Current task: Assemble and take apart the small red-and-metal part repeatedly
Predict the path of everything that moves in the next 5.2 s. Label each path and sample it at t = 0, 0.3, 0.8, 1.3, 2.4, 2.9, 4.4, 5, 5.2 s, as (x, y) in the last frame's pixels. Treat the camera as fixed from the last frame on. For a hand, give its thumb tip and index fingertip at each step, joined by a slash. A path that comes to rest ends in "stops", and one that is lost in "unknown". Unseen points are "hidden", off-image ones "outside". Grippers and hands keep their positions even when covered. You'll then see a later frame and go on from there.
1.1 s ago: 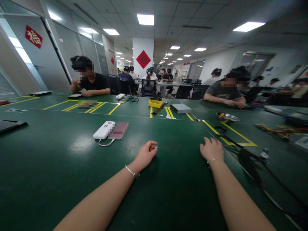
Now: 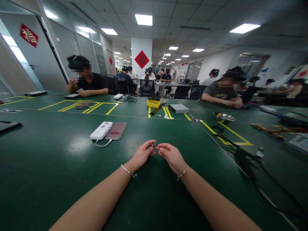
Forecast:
small metal piece: (154, 146) (156, 147) (157, 149) hidden (158, 150) (157, 151) (156, 147) (155, 148) (157, 149)
left hand: (154, 148)/(156, 142) (156, 149)/(160, 145) (156, 147)/(160, 148) (158, 154)/(158, 148) (159, 153)/(157, 149) (159, 153)/(159, 148) (157, 150)/(157, 147) (155, 150)/(156, 147) (157, 151)/(157, 149)

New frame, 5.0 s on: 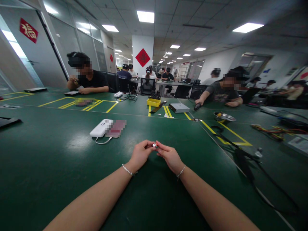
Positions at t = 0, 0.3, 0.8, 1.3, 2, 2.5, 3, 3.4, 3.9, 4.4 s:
small red plastic piece: (156, 145) (158, 145) hidden hidden (214, 150) (214, 150) (214, 150) (214, 150) (214, 150) (200, 150)
small metal piece: (154, 146) (157, 147) (202, 143) (205, 145) (212, 149) hidden hidden hidden hidden (154, 144)
left hand: (155, 148)/(155, 145) (157, 150)/(157, 147) (153, 152)/(153, 144) (152, 151)/(152, 143) (153, 154)/(155, 147) (155, 155)/(155, 147) unknown
right hand: (158, 150)/(156, 143) (159, 147)/(157, 144) (203, 141)/(202, 141) (215, 146)/(214, 145) (155, 158)/(154, 147) (206, 143)/(215, 143) (212, 149)/(214, 150) (203, 141)/(201, 141) (155, 149)/(155, 152) (209, 144)/(216, 144)

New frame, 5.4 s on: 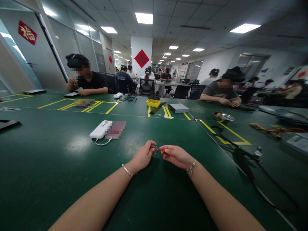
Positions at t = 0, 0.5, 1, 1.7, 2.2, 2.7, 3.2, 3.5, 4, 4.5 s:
small red plastic piece: (163, 151) (163, 150) (163, 149) (162, 147) (163, 147) (161, 149) (158, 148) (157, 147) (156, 146) hidden
right hand: (165, 152)/(161, 148) (165, 148)/(164, 151) (164, 147)/(163, 147) (164, 147)/(161, 145) (165, 144)/(162, 147) (162, 149)/(161, 147) (160, 149)/(160, 147) (158, 148)/(157, 146) stops

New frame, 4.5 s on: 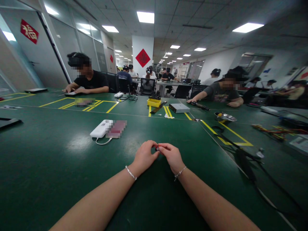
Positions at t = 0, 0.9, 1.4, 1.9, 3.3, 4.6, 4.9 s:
small metal piece: (157, 149) (195, 149) (214, 150) hidden hidden (154, 147) (157, 147)
right hand: (159, 147)/(158, 145) (210, 141)/(209, 139) (158, 158)/(154, 148) (208, 144)/(218, 145) (198, 141)/(197, 142) (205, 146)/(205, 148) (171, 143)/(170, 143)

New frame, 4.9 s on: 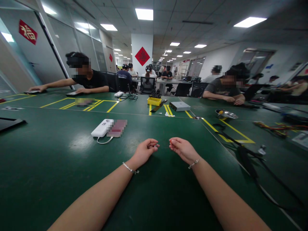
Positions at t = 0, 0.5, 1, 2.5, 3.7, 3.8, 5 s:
small red plastic piece: hidden hidden (162, 147) (157, 142) hidden hidden hidden
right hand: (171, 141)/(171, 141) (164, 145)/(165, 144) (163, 146)/(162, 144) (163, 142)/(158, 143) (216, 145)/(214, 145) unknown

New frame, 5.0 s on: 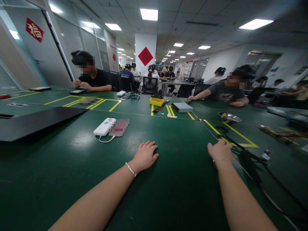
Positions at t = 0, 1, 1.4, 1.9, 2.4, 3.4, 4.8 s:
small red plastic piece: hidden hidden (218, 149) hidden hidden (166, 148) (166, 147)
right hand: (208, 142)/(217, 141) (211, 144)/(212, 144) (161, 151)/(161, 151) (202, 144)/(207, 138) unknown

